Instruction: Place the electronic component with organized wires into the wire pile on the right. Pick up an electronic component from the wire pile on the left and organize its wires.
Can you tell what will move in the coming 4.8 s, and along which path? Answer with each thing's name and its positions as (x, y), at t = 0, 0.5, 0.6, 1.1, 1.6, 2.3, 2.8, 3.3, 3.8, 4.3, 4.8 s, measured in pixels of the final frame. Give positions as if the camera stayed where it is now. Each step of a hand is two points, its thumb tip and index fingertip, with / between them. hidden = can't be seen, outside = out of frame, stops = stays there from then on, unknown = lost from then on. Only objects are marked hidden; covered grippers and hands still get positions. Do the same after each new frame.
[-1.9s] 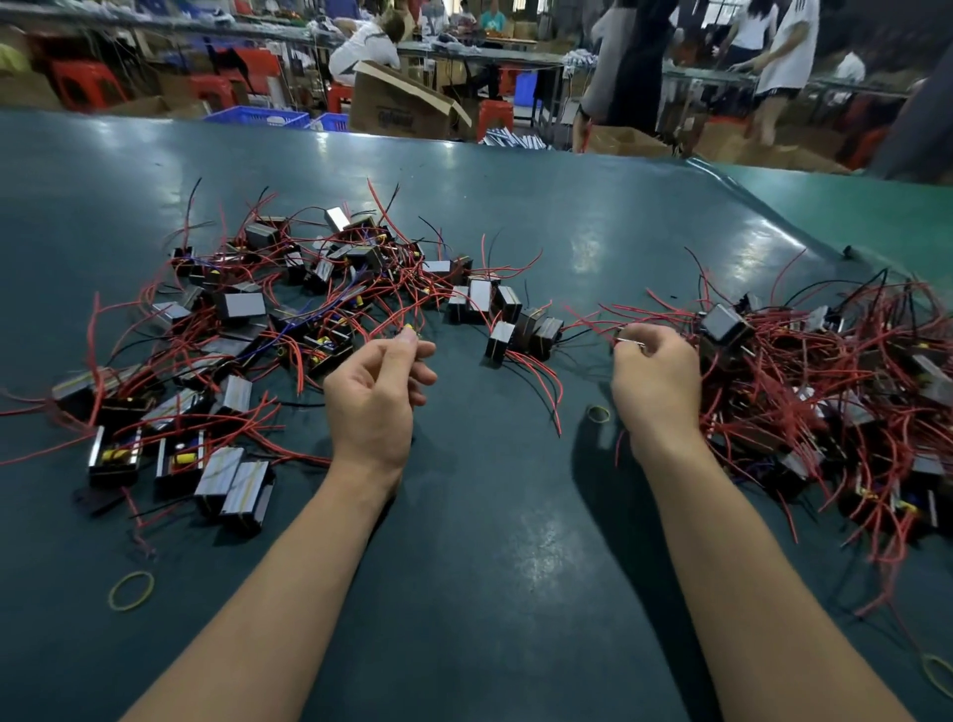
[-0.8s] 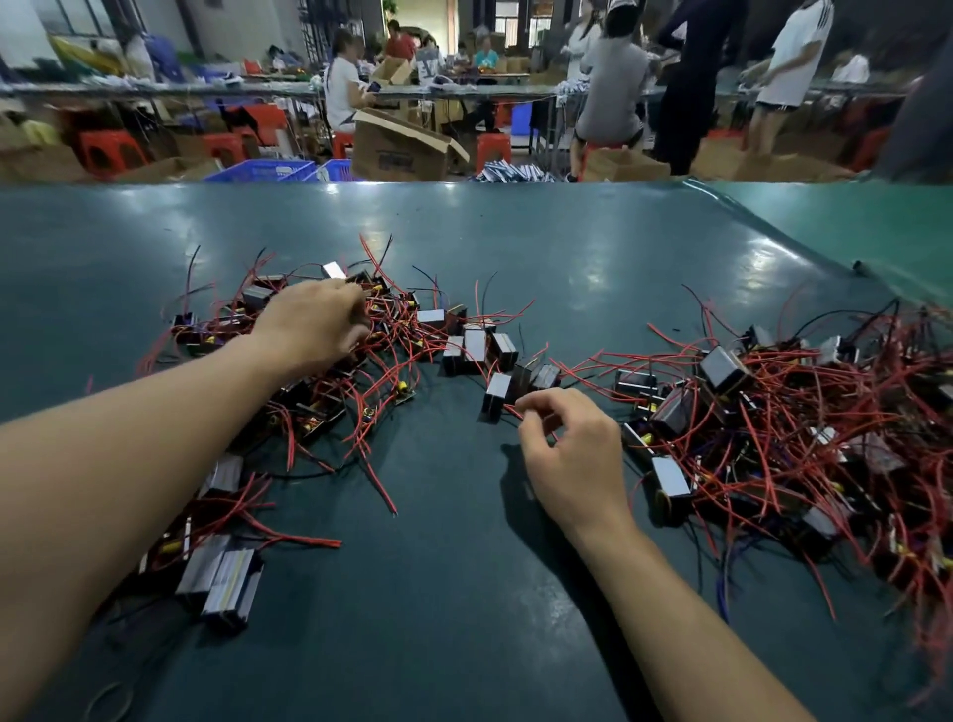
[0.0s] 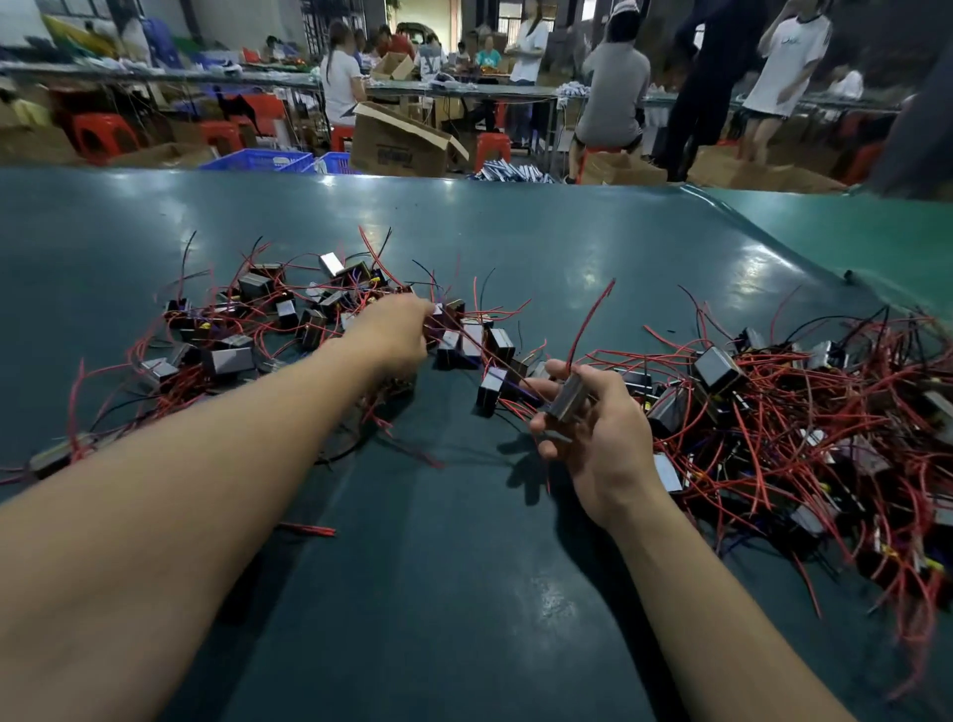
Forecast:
black and silver module with red, black and blue wires: (567, 397) (585, 403) (589, 403) (566, 407) (537, 422) (522, 412) (627, 352) (657, 360) (610, 398) (622, 362) (549, 415)
black module with yellow part and red, black and blue wires: hidden hidden hidden hidden hidden hidden hidden hidden (531, 385) (581, 397) (496, 422)
silver-topped module with red wires: (490, 389) (490, 389) (490, 389) (490, 389) (490, 389) (490, 389) (490, 389) (448, 360) (413, 337) (400, 343) (400, 343)
silver-sided module with red wires: hidden hidden hidden (496, 375) (400, 438) (481, 494) (235, 462) stops
grey-topped black module with red wires: (471, 342) (407, 314) (379, 280) hidden hidden hidden hidden hidden hidden hidden hidden
black module with grey top and red wires: (447, 348) (421, 342) (412, 336) (412, 336) (412, 336) (412, 336) (412, 336) (412, 336) (376, 337) (351, 341) (351, 341)
left hand: (413, 335)/(432, 309) (385, 330)/(368, 307) (368, 303)/(342, 293) (480, 396)/(469, 355) (368, 349)/(363, 314) (486, 390)/(495, 369) (252, 363)/(315, 307) (530, 371)/(531, 358) (360, 360)/(351, 334) (557, 408)/(565, 409) (479, 420)/(480, 407)
right hand: (574, 368)/(545, 370) (586, 373)/(553, 380) (593, 372)/(562, 377) (523, 390)/(526, 372) (484, 432)/(489, 416) (501, 389)/(501, 376) (657, 347)/(657, 345) (684, 358)/(685, 361) (595, 377)/(590, 379) (657, 343)/(651, 357) (512, 392)/(523, 399)

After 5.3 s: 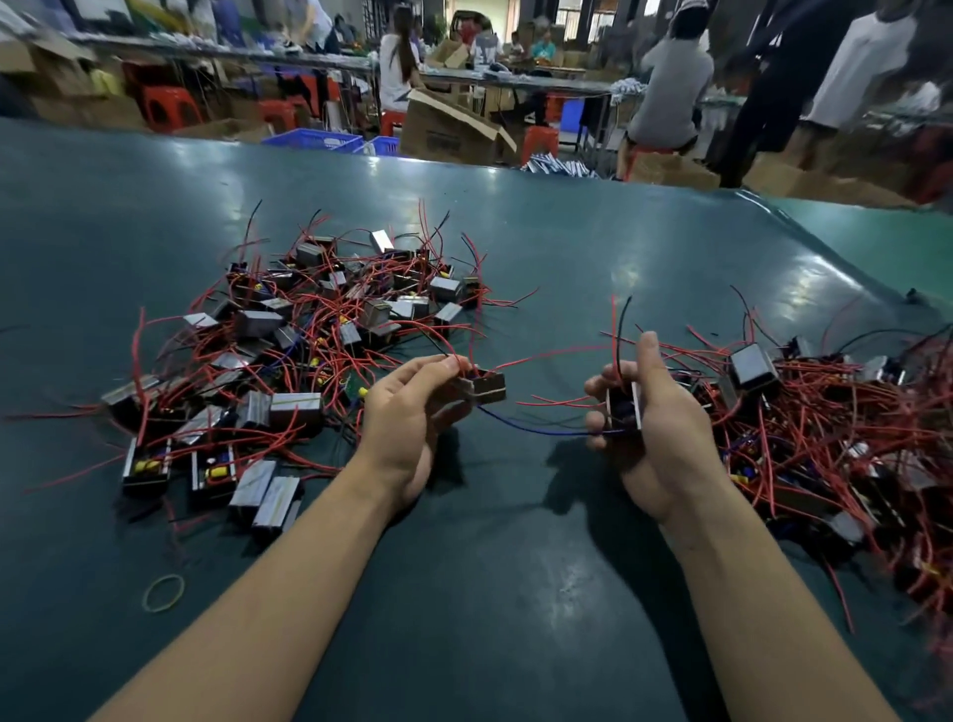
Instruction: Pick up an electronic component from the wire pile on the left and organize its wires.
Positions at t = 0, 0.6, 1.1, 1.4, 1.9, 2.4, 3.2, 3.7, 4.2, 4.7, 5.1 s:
black and silver module with red, black and blue wires: (622, 409) (583, 448) (542, 461) (566, 478) (533, 511) (528, 497) (521, 526) (514, 515) (517, 510) (511, 504) (508, 500)
black module with yellow part and red, black and blue wires: (481, 387) (469, 454) (480, 455) (487, 471) (478, 491) (480, 510) (481, 509) (482, 497) (486, 498) (475, 496) (471, 494)
left hand: (451, 360)/(460, 362) (489, 386)/(502, 390) (495, 393)/(485, 392) (504, 403)/(499, 402) (522, 406)/(531, 403) (528, 420)/(533, 408) (540, 427)/(548, 430) (521, 410)/(533, 414) (520, 409)/(533, 398) (520, 404)/(526, 397) (517, 409)/(522, 414)
right hand: (637, 330)/(609, 374) (550, 392)/(544, 388) (521, 409)/(528, 409) (528, 410)/(533, 400) (530, 404)/(525, 382) (549, 374)/(551, 383) (539, 389)/(537, 398) (538, 397)/(539, 401) (550, 388)/(545, 390) stops

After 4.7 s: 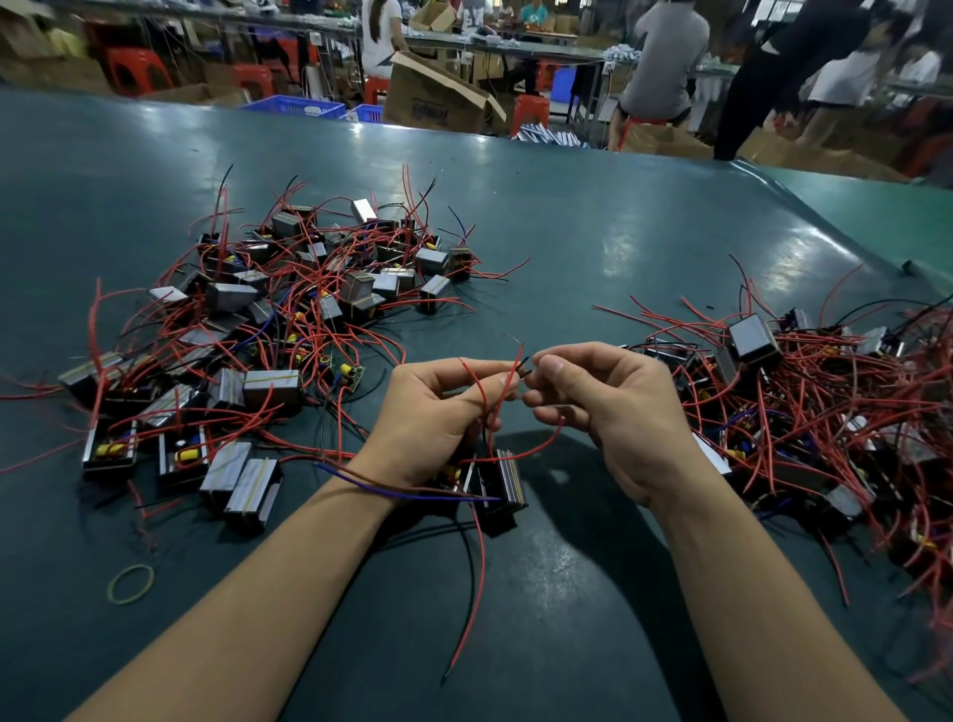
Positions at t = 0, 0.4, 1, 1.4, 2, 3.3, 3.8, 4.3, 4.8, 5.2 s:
black and silver module with red, black and blue wires: (502, 482) (498, 479) (499, 479) (492, 488) (480, 492) (478, 494) (478, 494) (485, 482) (480, 489) (492, 487)
black module with yellow part and red, black and blue wires: (463, 475) (460, 473) (459, 477) (455, 482) (441, 487) (444, 484) (445, 486) (449, 478) (446, 480) (457, 482)
left hand: (510, 378)/(517, 371) (508, 384)/(513, 389) (495, 387)/(493, 401) (498, 397)/(486, 414) (506, 404)/(499, 432) (495, 399)/(492, 421) (502, 401)/(505, 422) (493, 389)/(491, 409) (496, 397)/(497, 415) (505, 388)/(509, 404)
right hand: (542, 364)/(535, 360) (541, 366)/(534, 364) (530, 375)/(527, 377) (531, 378)/(524, 360) (524, 395)/(514, 380) (533, 403)/(514, 374) (528, 395)/(534, 426) (515, 372)/(518, 410) (517, 392)/(514, 411) (522, 379)/(533, 400)

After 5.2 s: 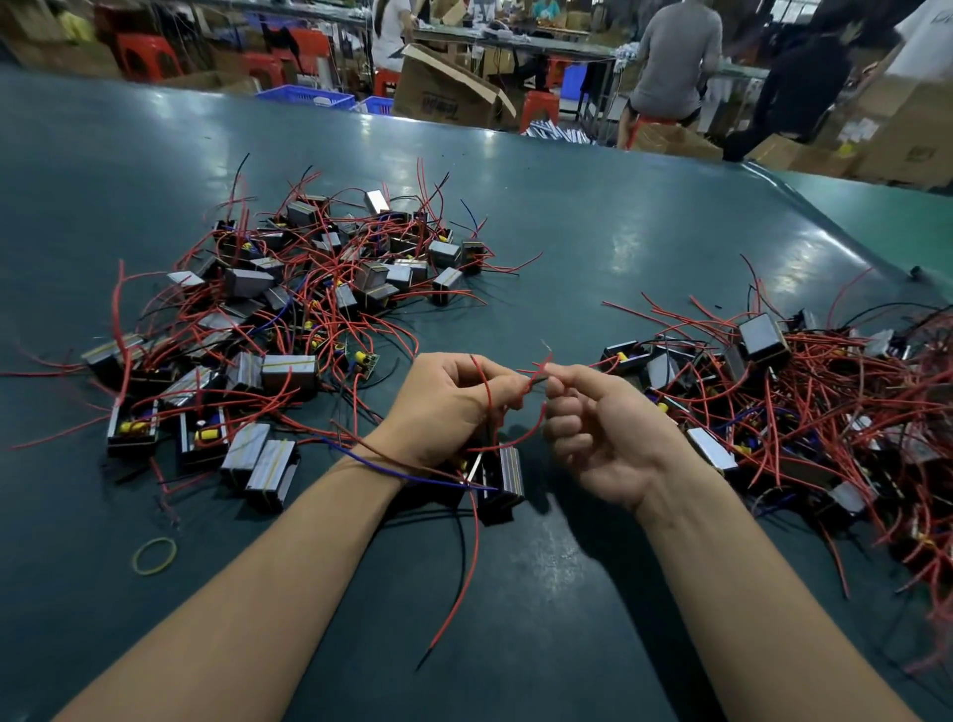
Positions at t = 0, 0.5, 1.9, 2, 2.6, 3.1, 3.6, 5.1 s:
black and silver module with red, black and blue wires: (503, 475) (518, 453) (513, 443) (504, 450) (512, 465) (504, 462) (495, 466) (484, 473)
left hand: (518, 379)/(522, 394) (446, 334)/(452, 356) (509, 387)/(509, 368) (517, 384)/(521, 372) (519, 390)/(537, 397) (519, 390)/(539, 380) (517, 391)/(529, 421) (523, 404)/(528, 419)
right hand: (535, 370)/(547, 390) (478, 407)/(489, 388) (520, 364)/(524, 364) (518, 369)/(523, 343) (548, 371)/(554, 372) (549, 376)/(555, 371) (544, 374)/(547, 370) (535, 391)/(555, 424)

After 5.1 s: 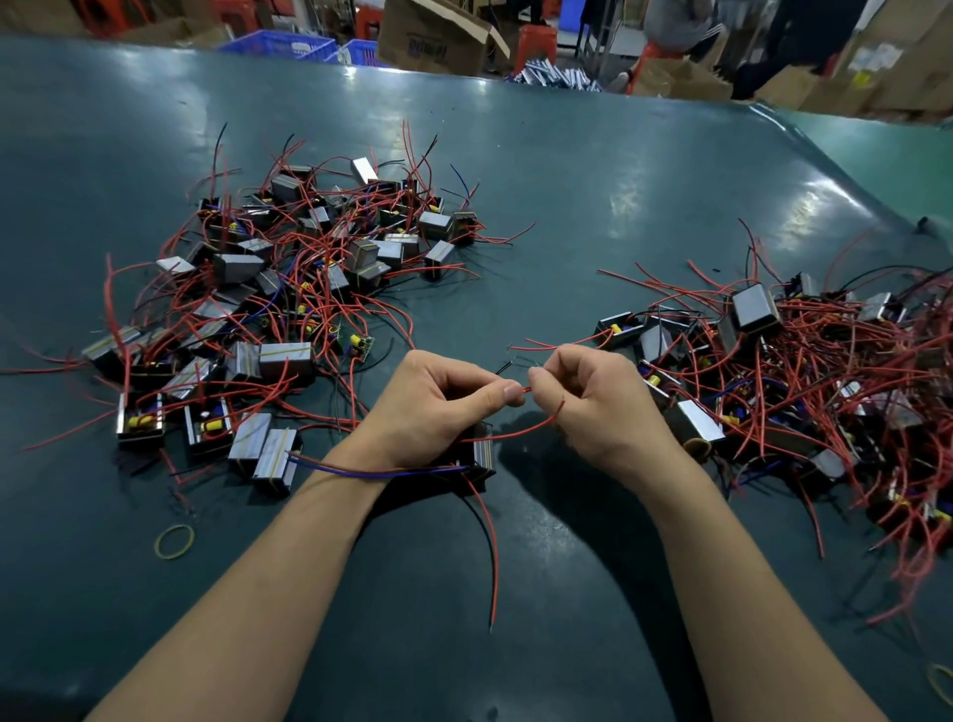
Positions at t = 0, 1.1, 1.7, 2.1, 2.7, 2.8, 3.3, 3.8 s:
black and silver module with red, black and blue wires: (479, 451) (476, 450) (473, 448) (475, 449) (485, 429) (492, 406) (518, 394) (797, 331)
black module with yellow part and red, black and blue wires: hidden (455, 456) (448, 454) (450, 454) (455, 441) (457, 432) (476, 391) (748, 293)
left hand: (516, 384)/(521, 399) (503, 375)/(512, 383) (499, 369)/(509, 382) (509, 366)/(515, 388) (475, 333)/(490, 351) (458, 323)/(472, 338) (451, 320)/(456, 319) (437, 318)/(446, 312)
right hand: (527, 370)/(547, 402) (523, 350)/(533, 393) (533, 375)/(526, 363) (528, 366)/(544, 386) (552, 326)/(551, 362) (540, 351)/(533, 359) (472, 409)/(491, 354) (768, 283)/(719, 294)

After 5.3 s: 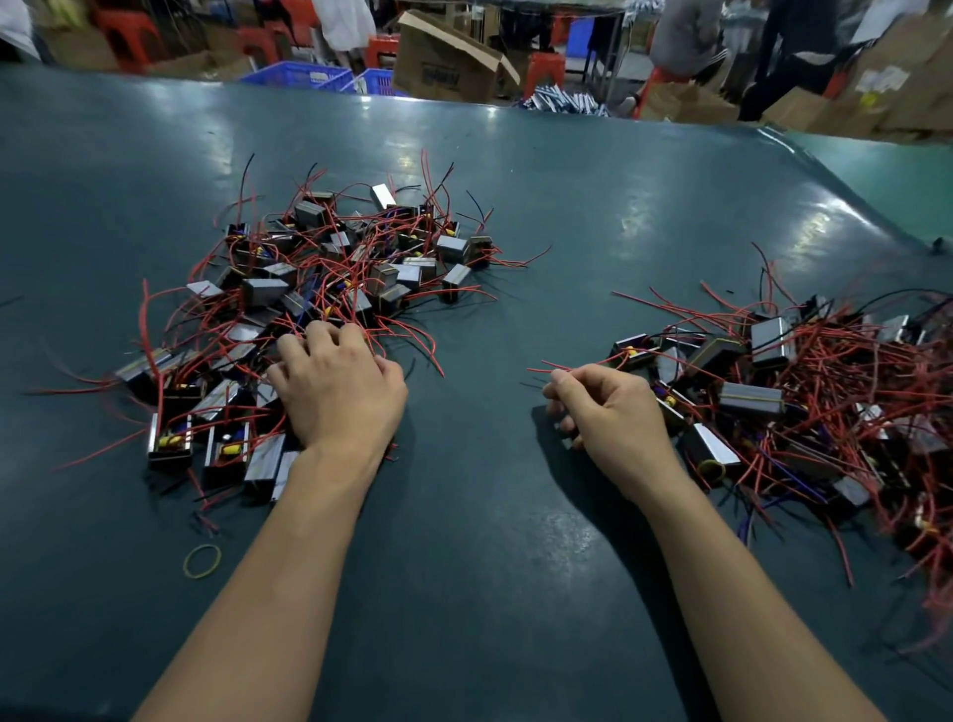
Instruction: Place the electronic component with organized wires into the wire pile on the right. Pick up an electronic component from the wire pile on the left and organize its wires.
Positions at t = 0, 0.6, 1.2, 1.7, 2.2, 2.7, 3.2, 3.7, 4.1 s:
black and silver module with long red wires: hidden hidden hidden (340, 254) (384, 200) (577, 398) (574, 402) (566, 412) (561, 414)
small black and silver module: hidden hidden hidden hidden hidden (361, 297) (440, 370) (533, 454) hidden
left hand: (374, 359)/(348, 344) (379, 312)/(349, 290) (373, 314)/(363, 286) (379, 244)/(336, 189) (420, 201)/(374, 153) (477, 358)/(496, 327) (414, 288)/(389, 265) (548, 414)/(523, 426) (466, 327)/(426, 314)
right hand: (555, 371)/(547, 400) (559, 367)/(551, 398) (562, 369)/(552, 396) (558, 366)/(549, 395) (560, 358)/(551, 381) (570, 349)/(542, 366) (553, 358)/(537, 376) (558, 358)/(541, 368) (553, 361)/(538, 381)

